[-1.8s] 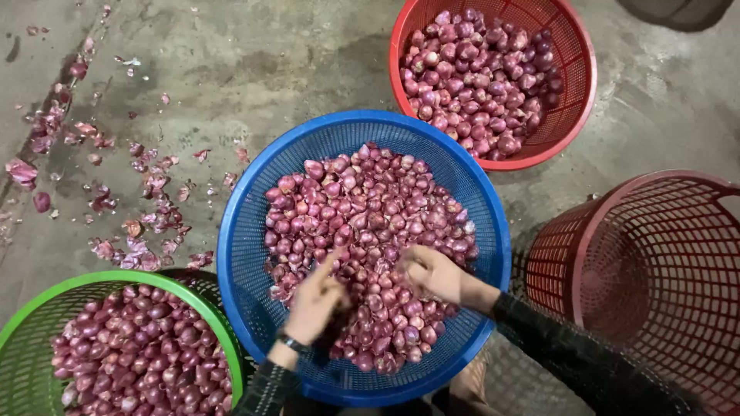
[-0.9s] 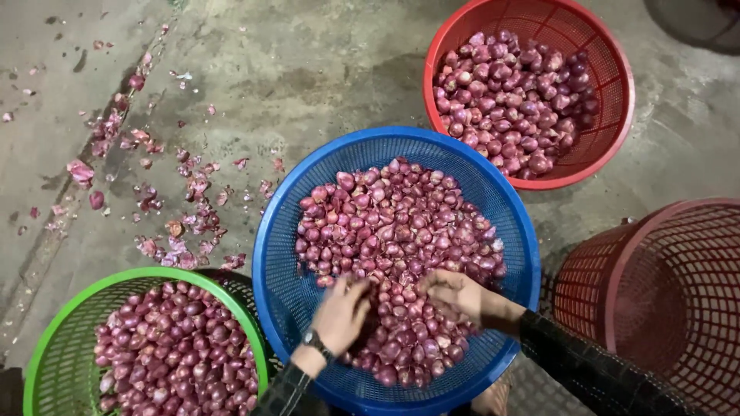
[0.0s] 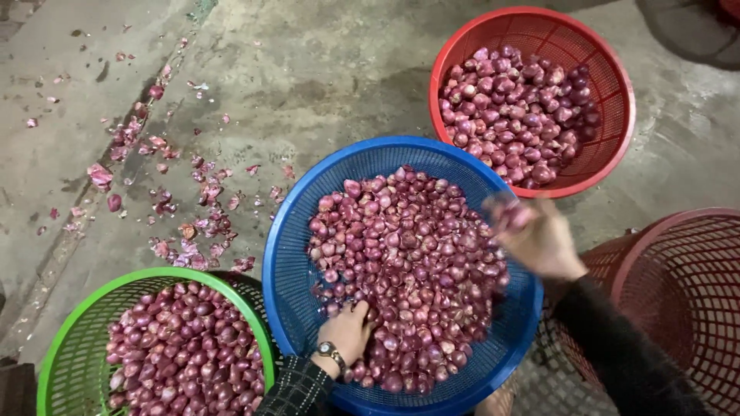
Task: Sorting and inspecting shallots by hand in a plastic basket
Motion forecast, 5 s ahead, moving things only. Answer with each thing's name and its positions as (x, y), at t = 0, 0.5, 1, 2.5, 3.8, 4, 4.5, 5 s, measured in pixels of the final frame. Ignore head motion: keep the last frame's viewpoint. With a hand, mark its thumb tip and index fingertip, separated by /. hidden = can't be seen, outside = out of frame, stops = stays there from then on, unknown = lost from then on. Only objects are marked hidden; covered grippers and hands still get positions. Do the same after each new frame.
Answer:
left hand: (370, 320)/(363, 319) (387, 340)/(381, 345) (394, 352)/(381, 358) (360, 297)/(368, 285) (364, 321)/(360, 270) (347, 323)/(365, 299) (357, 303)/(362, 300) (336, 286)/(342, 283)
right hand: (535, 191)/(509, 204) (328, 287)/(329, 287) (383, 250)/(364, 247) (384, 263)/(367, 245) (407, 210)/(404, 195) (361, 268)/(358, 223) (380, 318)/(380, 314) (416, 228)/(406, 224)

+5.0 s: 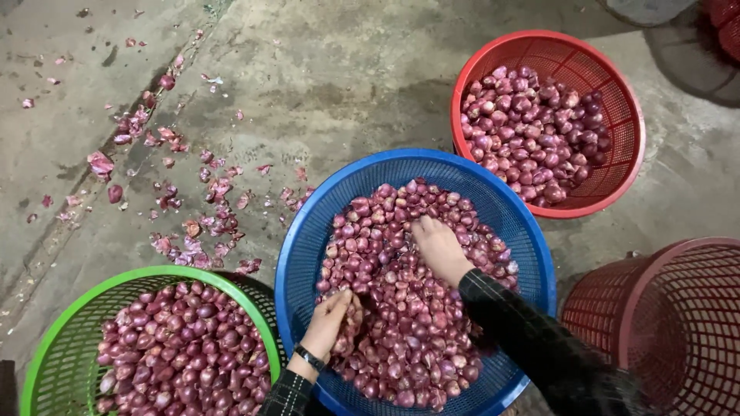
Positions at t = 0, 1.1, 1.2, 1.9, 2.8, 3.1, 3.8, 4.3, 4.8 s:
small handful of purple shallots: hidden hidden hidden hidden (504, 282) (492, 297) (471, 303) (461, 294) (451, 286)
left hand: (349, 292)/(353, 289) (386, 266)/(386, 246) (385, 272)/(382, 252) (384, 328)/(374, 322) (337, 331)/(330, 318) (365, 316)/(373, 301) (413, 277)/(423, 249) (387, 279)/(382, 263) (391, 329)/(402, 316)
right hand: (427, 238)/(418, 232) (409, 282)/(397, 277) (440, 246)/(425, 259) (362, 247)/(361, 244) (509, 265)/(498, 253) (489, 268)/(477, 281) (458, 288)/(446, 282) (421, 245)/(416, 241) (418, 273)/(414, 253)

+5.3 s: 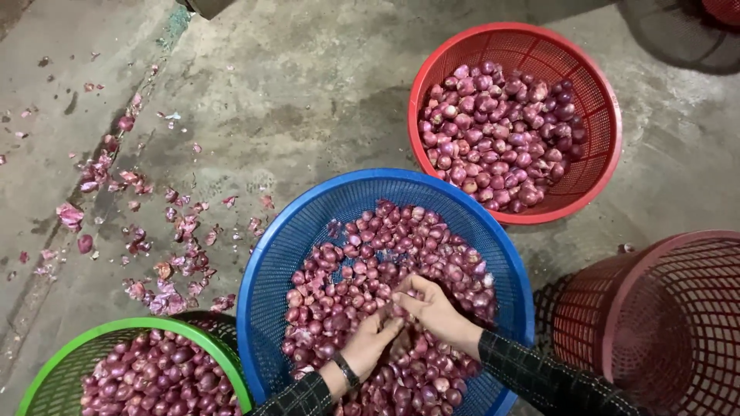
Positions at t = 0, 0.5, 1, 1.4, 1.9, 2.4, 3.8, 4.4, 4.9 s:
small handful of purple shallots: (407, 305) (450, 294) (486, 253) hidden hidden hidden hidden hidden hidden
left hand: (402, 320)/(408, 310) (406, 298)/(405, 273) (397, 310)/(399, 289) (362, 323)/(356, 319) (364, 327)/(360, 317) (430, 376)/(442, 359) (345, 290)/(346, 319) (347, 360)/(349, 365) (342, 343)/(345, 319)
right hand: (393, 295)/(398, 300) (443, 266)/(430, 274) (486, 227)/(473, 229) (372, 254)/(362, 244) (380, 287)/(378, 288) (377, 250)/(382, 236) (454, 223)/(441, 234) (435, 291)/(439, 251) (348, 390)/(331, 331)

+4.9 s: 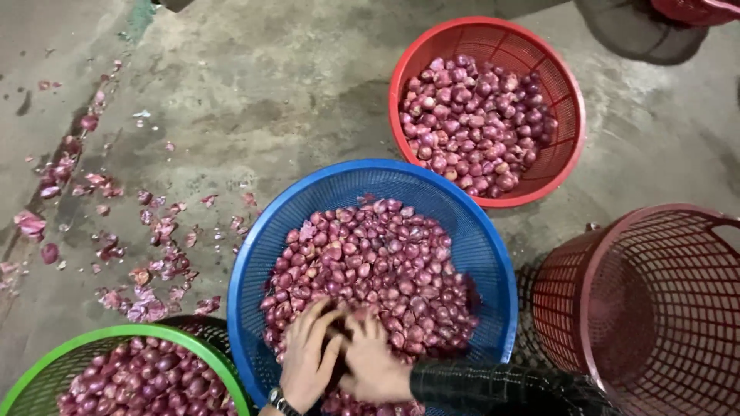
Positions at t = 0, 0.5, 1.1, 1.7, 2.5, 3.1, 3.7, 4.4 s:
left hand: (337, 334)/(339, 310) (377, 333)/(380, 304) (362, 272)/(365, 261) (354, 300)/(358, 287) (424, 318)/(421, 292) (347, 320)/(340, 315) (349, 273)/(335, 279) (368, 323)/(375, 309)
right hand: (345, 380)/(325, 324) (453, 254)/(443, 246) (439, 267)/(443, 266) (399, 294)/(398, 291) (543, 180)/(496, 170) (404, 368)/(393, 351) (400, 285)/(396, 274) (441, 248)/(440, 254)

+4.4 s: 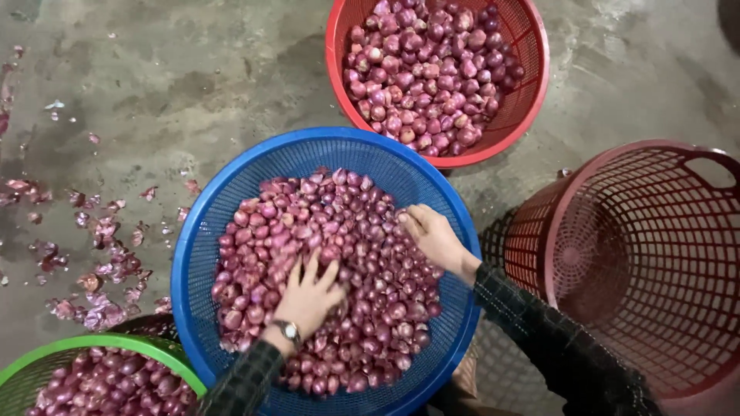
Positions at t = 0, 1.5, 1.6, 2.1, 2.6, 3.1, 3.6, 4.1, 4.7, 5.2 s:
small handful of purple shallots: hidden hidden (369, 324) (386, 328) (399, 303) (377, 324) (395, 295) (410, 271) (407, 272) (404, 266)
left hand: (338, 301)/(344, 287) (374, 327)/(380, 319) (365, 326)/(369, 312) (375, 341)/(374, 309) (298, 300)/(302, 272) (342, 327)/(349, 301) (304, 263)/(287, 232) (359, 325)/(347, 317) (355, 262)/(365, 260) (305, 310)/(318, 288)
right hand: (402, 219)/(403, 224) (393, 314)/(384, 301) (386, 339)/(374, 319) (380, 309)/(365, 320) (387, 280)/(384, 295) (367, 290)/(349, 314) (384, 280)/(375, 281) (403, 245)/(408, 268) (388, 253)/(384, 250) (334, 237)/(326, 229)

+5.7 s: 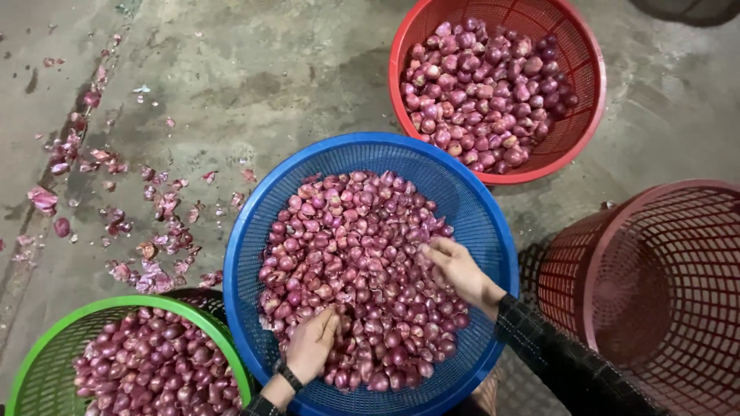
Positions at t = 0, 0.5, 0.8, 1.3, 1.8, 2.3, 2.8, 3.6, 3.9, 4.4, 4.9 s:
small handful of purple shallots: (435, 265) (430, 257) (399, 325) (426, 282) (422, 309) (509, 128) hidden hidden hidden hidden hidden
left hand: (336, 317)/(332, 323) (379, 284)/(388, 275) (393, 315)/(401, 311) (321, 293)/(326, 291) (348, 302)/(329, 272) (413, 383)/(419, 341) (362, 274)/(390, 262) (336, 312)/(338, 304) (336, 268)/(346, 264) (347, 287)/(349, 284) (392, 345)/(383, 341)
right hand: (422, 247)/(427, 254) (416, 253)/(417, 245) (391, 321)/(383, 299) (413, 281)/(406, 268) (412, 292)/(401, 299) (543, 143)/(501, 135) (413, 342)/(388, 303) (400, 269)/(391, 242) (395, 310)/(384, 302) (406, 300)/(406, 294) (396, 309)/(405, 309)

